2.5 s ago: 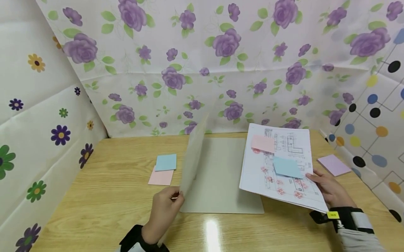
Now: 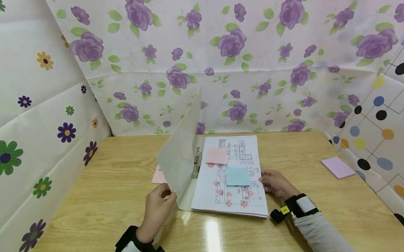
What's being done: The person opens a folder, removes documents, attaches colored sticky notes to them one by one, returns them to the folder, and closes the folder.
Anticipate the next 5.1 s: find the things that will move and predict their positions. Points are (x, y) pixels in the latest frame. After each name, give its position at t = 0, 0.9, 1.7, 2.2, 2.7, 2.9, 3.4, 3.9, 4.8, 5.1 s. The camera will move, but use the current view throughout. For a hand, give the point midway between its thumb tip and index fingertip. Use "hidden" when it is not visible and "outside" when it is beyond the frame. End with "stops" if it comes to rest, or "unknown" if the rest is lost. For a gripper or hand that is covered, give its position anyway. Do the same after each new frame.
beige clip folder: (179, 153) (167, 150) (164, 149) (164, 149) (165, 149) (167, 149) (174, 151) (182, 151) stops
stack of printed documents with sticky notes: (230, 173) (230, 169) (228, 166) (225, 167) (225, 171) (225, 172) (237, 164) stops
left hand: (175, 189) (163, 178) (160, 182) (159, 182) (160, 180) (161, 179) (164, 178) (172, 176) (175, 176) (173, 170)
right hand: (256, 175) (252, 171) (251, 167) (249, 167) (249, 169) (250, 169) (248, 169) (230, 163) (194, 151) (193, 153)

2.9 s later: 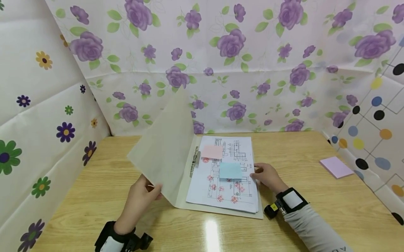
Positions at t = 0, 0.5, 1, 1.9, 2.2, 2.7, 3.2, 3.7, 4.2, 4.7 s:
beige clip folder: (166, 149) (173, 151) (181, 150) (182, 150) (183, 151) (176, 151) stops
stack of printed documents with sticky notes: (224, 172) (238, 166) stops
left hand: (160, 179) (163, 178) (172, 176) (175, 176) (173, 170) (158, 154) (151, 145) (151, 144) stops
right hand: (249, 169) (247, 169) (229, 163) (194, 151) (192, 153) (192, 154) (192, 154) (191, 154) (193, 146) (188, 151)

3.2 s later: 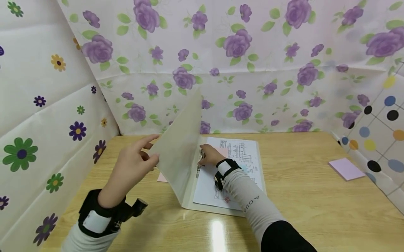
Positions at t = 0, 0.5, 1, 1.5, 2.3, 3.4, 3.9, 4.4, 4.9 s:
beige clip folder: (179, 148) (179, 148) (180, 148) (180, 148) (177, 148) (175, 146) (176, 146) (180, 147) (188, 150)
left hand: (158, 144) (158, 143) (161, 143) (160, 142) (156, 140) (147, 140) (151, 141) (157, 143) (172, 143)
right hand: (198, 154) (197, 154) (199, 146) (194, 151) (193, 168) (200, 181) (201, 182) (198, 180) (207, 155)

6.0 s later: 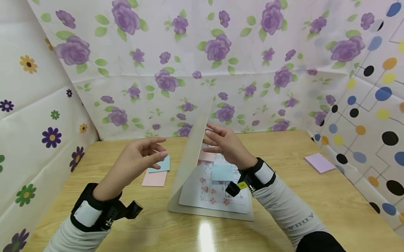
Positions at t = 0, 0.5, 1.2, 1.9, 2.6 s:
beige clip folder: (193, 155) (203, 161) (215, 170) (214, 174) (215, 175)
left hand: (166, 146) (161, 150) (170, 174) (182, 183) (181, 181)
right hand: (204, 128) (225, 130) (240, 162) (239, 177) (236, 177)

